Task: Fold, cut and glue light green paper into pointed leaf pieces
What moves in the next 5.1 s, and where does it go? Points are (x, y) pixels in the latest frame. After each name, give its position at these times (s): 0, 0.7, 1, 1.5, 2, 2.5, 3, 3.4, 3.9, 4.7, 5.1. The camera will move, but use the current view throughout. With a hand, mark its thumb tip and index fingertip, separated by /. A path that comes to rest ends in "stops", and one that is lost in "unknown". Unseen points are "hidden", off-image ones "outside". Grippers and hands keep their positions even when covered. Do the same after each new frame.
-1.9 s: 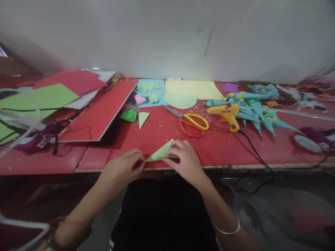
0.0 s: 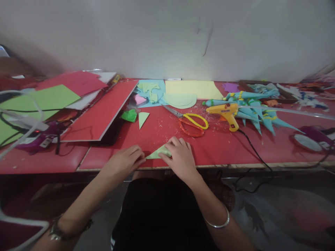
folded light green paper: (159, 153) (159, 152) (159, 152) (163, 149) (162, 148) (165, 146) (164, 150) (165, 149) (164, 146) (161, 142) (163, 144)
left hand: (145, 158)/(141, 161) (139, 150)/(138, 150) (152, 164)/(156, 156) (154, 168)/(157, 161) (158, 169)/(160, 164) (156, 163)/(153, 166) (153, 162)/(153, 166) (155, 162)/(165, 154) (161, 159)/(163, 139) (164, 160)/(164, 152) (160, 179)/(170, 154)
right hand: (160, 153)/(164, 152) (161, 153)/(165, 152) (164, 158)/(160, 157) (166, 160)/(161, 162) (166, 163)/(163, 166) (161, 161)/(162, 163) (164, 151)/(167, 147) (169, 143)/(167, 142) (172, 147)/(170, 146) (172, 150)/(163, 150) (180, 148)/(170, 152)

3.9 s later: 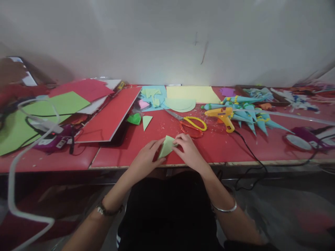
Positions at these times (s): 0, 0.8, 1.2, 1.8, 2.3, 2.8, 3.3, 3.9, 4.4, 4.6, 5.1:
yellow hot glue gun: (222, 115) (222, 115) (222, 115) (221, 115) (222, 109) (190, 133) (190, 136) (190, 135) (188, 131) (186, 130) (181, 126)
left hand: (164, 158)/(166, 140) (167, 158)/(167, 152) (163, 176)/(172, 153) (166, 171)/(171, 149) (165, 169)/(169, 148) stops
right hand: (174, 147)/(172, 146) (173, 149)/(166, 150) (181, 148)/(172, 151) (219, 125)/(229, 117) (220, 121)/(224, 115) (197, 144)/(198, 133) (199, 145)/(198, 135) (200, 142)/(198, 134) (198, 138)/(195, 132) (196, 137)/(194, 130) (193, 132)/(191, 126)

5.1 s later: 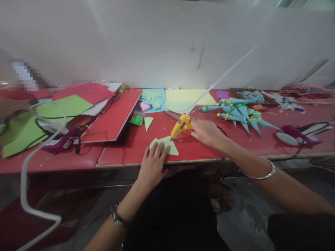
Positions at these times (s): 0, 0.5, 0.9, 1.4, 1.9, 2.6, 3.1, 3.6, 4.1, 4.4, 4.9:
folded light green paper: (167, 145) (167, 145) (166, 145) (165, 145) (166, 131) (167, 121) (164, 109) (167, 107) (167, 108) (171, 116) (174, 125)
yellow hot glue gun: (182, 125) (180, 123) (216, 106) (219, 117) (223, 117) (221, 115) (218, 115) stops
right hand: (193, 131)/(190, 125) (190, 128)/(189, 122) (216, 113)/(218, 109) (219, 124)/(222, 121) (228, 132)/(226, 131) (222, 125)/(224, 128) (218, 126)/(221, 125) (220, 129)/(221, 130) (183, 111)/(179, 113) (176, 114)/(172, 117) (174, 121)/(171, 122)

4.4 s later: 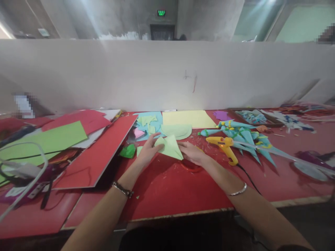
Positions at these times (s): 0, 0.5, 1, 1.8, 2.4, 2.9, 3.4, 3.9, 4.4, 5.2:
folded light green paper: (169, 147) (172, 159) (175, 142) (173, 142) (169, 147) (167, 145) (168, 146) (169, 146) (169, 143) (172, 144)
left hand: (165, 144)/(161, 134) (168, 144)/(169, 140) (170, 147)/(170, 144) (167, 143)/(167, 152) (159, 138)/(163, 146) (174, 151)/(172, 144) (171, 151)/(173, 144) (168, 145)/(166, 142) (172, 150)/(168, 150) (165, 143)/(161, 146)
right hand: (173, 146)/(169, 148) (172, 156)/(168, 156) (175, 144)/(175, 142) (173, 146)/(174, 151) (176, 146)/(176, 148) (173, 153)/(178, 156) (173, 153)/(175, 155) (174, 149)/(175, 151) (173, 151)/(176, 152) (176, 147)/(181, 148)

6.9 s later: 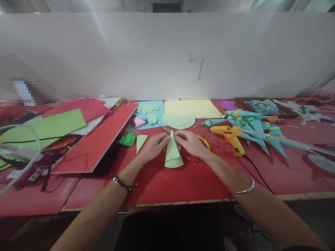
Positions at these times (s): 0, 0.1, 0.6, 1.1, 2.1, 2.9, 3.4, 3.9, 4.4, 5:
folded light green paper: (173, 152) (174, 154) (173, 152) (173, 154) (174, 147) (172, 142) (174, 137) (173, 137) (173, 147) (175, 152)
left hand: (171, 137)/(168, 144) (171, 138)/(165, 146) (171, 139)/(167, 146) (173, 144)/(168, 148) (173, 140)/(168, 147) (170, 136)/(161, 144) (172, 138)/(165, 150) (170, 136)/(164, 149) (171, 140)/(164, 148) (174, 144)/(165, 151)
right hand: (173, 137)/(175, 142) (172, 137)/(175, 142) (173, 135)/(174, 141) (173, 137)/(176, 141) (176, 132)/(180, 140) (171, 145)/(168, 141) (172, 137)/(172, 141) (175, 134)/(175, 138) (174, 137)/(179, 143) (176, 134)/(175, 141)

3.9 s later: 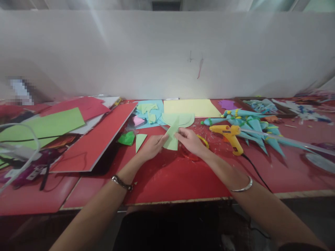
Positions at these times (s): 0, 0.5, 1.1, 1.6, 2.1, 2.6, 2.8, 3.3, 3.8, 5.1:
folded light green paper: (172, 136) (172, 146) (174, 151) (176, 149) (175, 149) (157, 123) (153, 122) (144, 116) (139, 100) (148, 104)
scissors with yellow and red handles: (190, 144) (190, 144) (190, 144) (190, 144) (190, 144) (184, 140) (182, 139) (178, 135) (180, 127) (180, 133)
left hand: (169, 135)/(163, 149) (170, 139)/(163, 147) (173, 143)/(164, 150) (175, 143)/(169, 149) (175, 143)/(166, 148) (158, 126)/(155, 131) (158, 125)/(157, 128) (150, 120)/(152, 130) (146, 102)/(149, 111) (153, 107)/(155, 118)
right hand: (174, 133)/(174, 137) (173, 136)/(178, 142) (175, 133)/(174, 140) (180, 127)/(182, 138) (181, 126)/(177, 136) (186, 142)/(186, 140) (184, 144)/(186, 142) (181, 143)/(182, 139) (171, 137)/(176, 132) (170, 138)/(180, 138)

